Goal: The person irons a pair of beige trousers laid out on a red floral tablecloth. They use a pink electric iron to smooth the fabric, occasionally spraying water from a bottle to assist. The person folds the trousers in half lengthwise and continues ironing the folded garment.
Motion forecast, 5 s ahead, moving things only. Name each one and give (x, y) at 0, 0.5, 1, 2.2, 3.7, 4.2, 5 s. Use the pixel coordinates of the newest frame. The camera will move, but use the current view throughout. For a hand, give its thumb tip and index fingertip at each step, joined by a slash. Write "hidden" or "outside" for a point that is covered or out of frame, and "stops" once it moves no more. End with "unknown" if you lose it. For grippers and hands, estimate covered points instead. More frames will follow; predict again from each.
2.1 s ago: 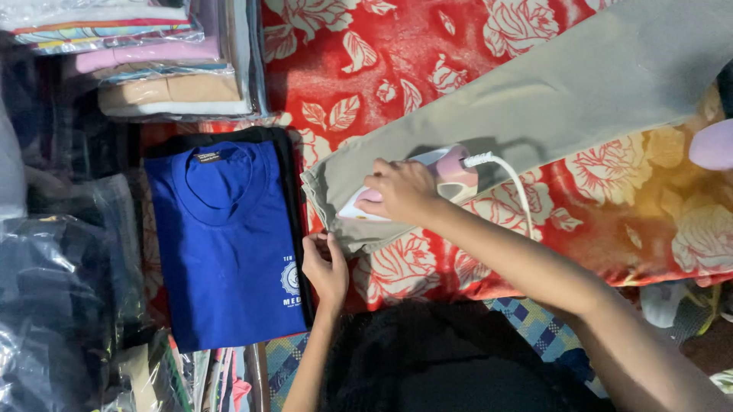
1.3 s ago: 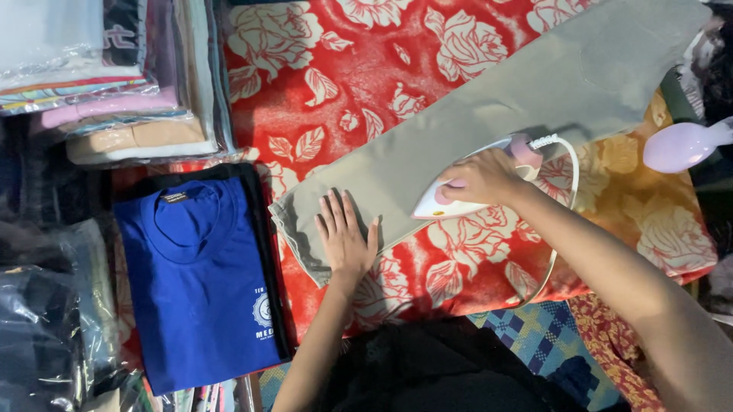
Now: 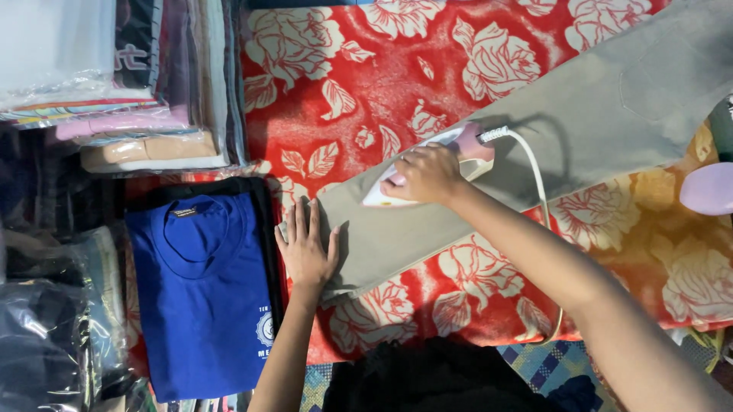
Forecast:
pink and white electric iron: (433, 168) (410, 175) (390, 187) (434, 186) (446, 198) (461, 190) (456, 209)
left hand: (338, 230)/(316, 201) (321, 227)/(306, 207) (295, 235)/(286, 212) (290, 231)/(302, 216) (296, 233)/(302, 219) (295, 233)/(301, 218) (307, 234)/(285, 223)
right hand: (385, 180)/(403, 170) (358, 179)/(379, 169) (338, 195)/(357, 181) (382, 177)/(409, 172) (397, 216)/(414, 208) (416, 202)/(431, 192) (411, 229)/(430, 217)

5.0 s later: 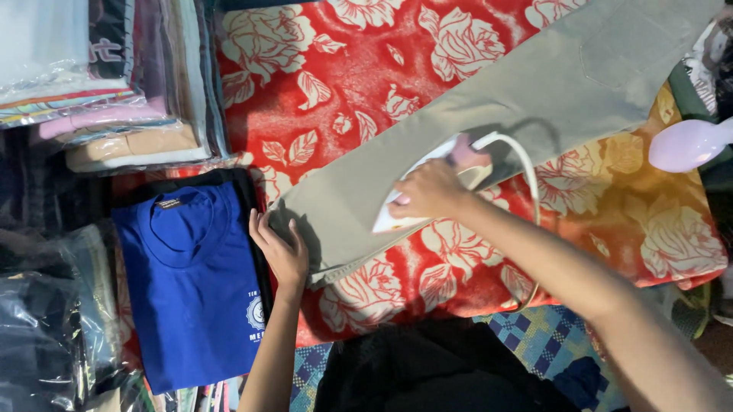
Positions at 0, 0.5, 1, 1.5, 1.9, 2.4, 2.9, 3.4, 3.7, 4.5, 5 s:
pink and white electric iron: (433, 183) (516, 169) (503, 169) (468, 179) (495, 137) (453, 120) (423, 118) (397, 135) (369, 150) (351, 177) (358, 190)
beige trousers: (495, 124) (495, 124) (492, 122) (489, 122) (497, 100) (512, 91) (497, 102) (496, 110) (495, 110) (489, 112) (484, 117)
left hand: (290, 220)/(268, 210) (294, 234)/(262, 227) (288, 225)/(273, 237) (283, 222)/(271, 230) (284, 224)/(272, 230) (284, 225)/(272, 229) (282, 225)/(271, 229) (283, 225)/(272, 228) (281, 225)/(271, 229) (270, 231)/(268, 228) (266, 232)/(268, 226)
right hand: (391, 206)/(409, 194) (481, 188)/(501, 181) (463, 163)/(490, 165) (425, 185)/(447, 180) (452, 123)/(483, 123) (417, 140)/(437, 132) (378, 120)/(401, 114) (354, 156)/(369, 143) (324, 174)/(337, 161) (304, 203)/(323, 186) (310, 218)/(328, 201)

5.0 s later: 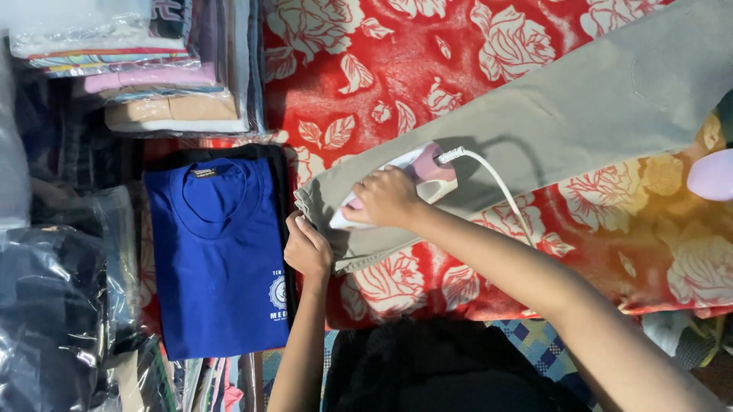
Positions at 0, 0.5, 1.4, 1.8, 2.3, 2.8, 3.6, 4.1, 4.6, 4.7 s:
pink and white electric iron: (396, 187) (397, 196) (422, 204) (451, 205) (519, 182) (536, 265) (540, 267) (494, 182) (481, 199) (483, 200)
beige trousers: (536, 126) (539, 131) (540, 128) (543, 130) (544, 126) (537, 135) (424, 176) (419, 183) stops
left hand: (299, 219)/(300, 213) (311, 217)/(305, 216) (308, 214)/(303, 214) (308, 215)/(303, 214) (305, 217)/(302, 215) (316, 207)/(303, 213) (225, 241)/(184, 218) (382, 213)/(358, 186) stops
right hand: (345, 210)/(364, 195) (344, 212)/(365, 200) (373, 228)/(392, 211) (405, 222)/(426, 209) (472, 161)/(502, 163) (493, 257)/(524, 259) (509, 258)/(539, 261) (457, 161)/(485, 164) (444, 206)/(468, 201) (446, 210)/(470, 203)

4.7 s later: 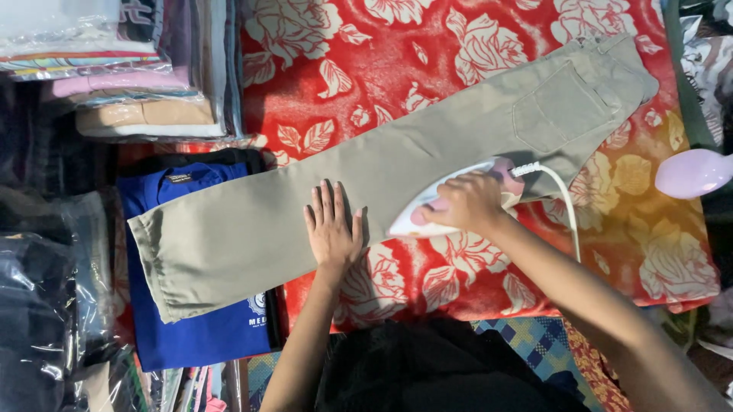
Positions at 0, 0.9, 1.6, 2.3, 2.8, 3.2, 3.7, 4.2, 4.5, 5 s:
pink and white electric iron: (458, 198) (435, 131) (418, 123) (383, 141) (376, 134) (438, 140) (430, 175) (376, 188) (363, 181) (502, 200)
left hand: (360, 213)/(337, 185) (363, 214)/(333, 187) (365, 215)/(332, 186) (368, 217)/(321, 189) (366, 219)/(321, 191) (363, 220)/(322, 190) (356, 222)/(319, 193) (333, 232)/(305, 200) (335, 230)/(307, 199) (358, 220)/(325, 197)
right hand: (423, 208)/(446, 201) (402, 118)/(428, 119) (380, 107)/(411, 109) (343, 153)/(366, 142) (333, 129)/(363, 124) (400, 114)/(432, 120) (391, 156)/(420, 160) (325, 207)/(337, 182) (317, 192)/(327, 170) (464, 192)/(472, 170)

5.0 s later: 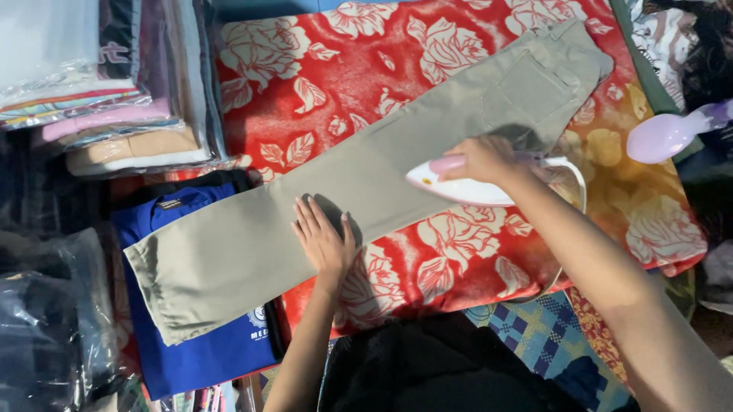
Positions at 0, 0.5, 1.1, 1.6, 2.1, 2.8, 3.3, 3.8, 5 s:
pink and white electric iron: (479, 179) (484, 173) (439, 132) (448, 127) (467, 186) (531, 153) (521, 121) (506, 91) (489, 95)
left hand: (345, 217)/(310, 200) (389, 207)/(357, 179) (408, 210)/(355, 180) (405, 210)/(352, 181) (398, 205)/(351, 179) (398, 206)/(351, 180) stops
right hand: (441, 176)/(447, 156) (451, 153)/(466, 144) (403, 146)/(399, 127) (410, 115)/(415, 99) (425, 182)/(427, 161) (499, 132)/(512, 117) (485, 100)/(501, 84) (476, 102)/(472, 76) (444, 91)/(467, 85)

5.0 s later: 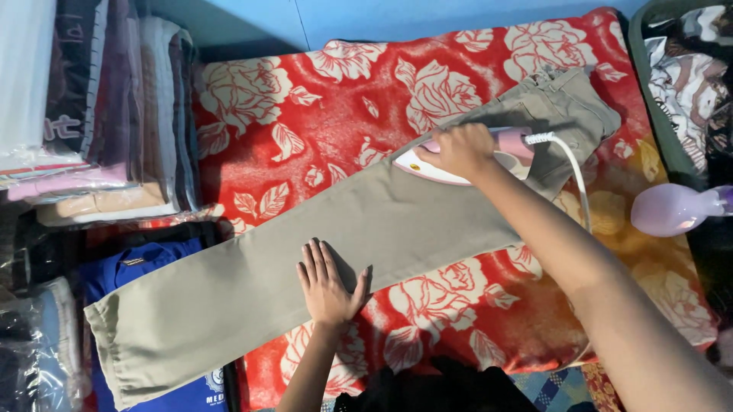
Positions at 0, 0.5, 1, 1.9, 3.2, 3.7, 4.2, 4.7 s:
pink and white electric iron: (465, 157) (445, 188) (417, 173) (418, 231) (387, 179) (402, 207) (500, 227) (552, 256)
left hand: (368, 274)/(322, 244) (367, 272)/(320, 243) (367, 272)/(319, 244) (352, 269)/(313, 242) (366, 271)/(310, 243) (354, 267)/(311, 241) (361, 268)/(313, 239) (362, 256)/(317, 234)
right hand: (417, 153)/(443, 144) (403, 208)/(419, 191) (368, 179)/(387, 159) (369, 254)/(388, 234) (334, 179)/(362, 164) (348, 215)/(373, 200) (450, 200)/(480, 202) (511, 205)/(541, 213)

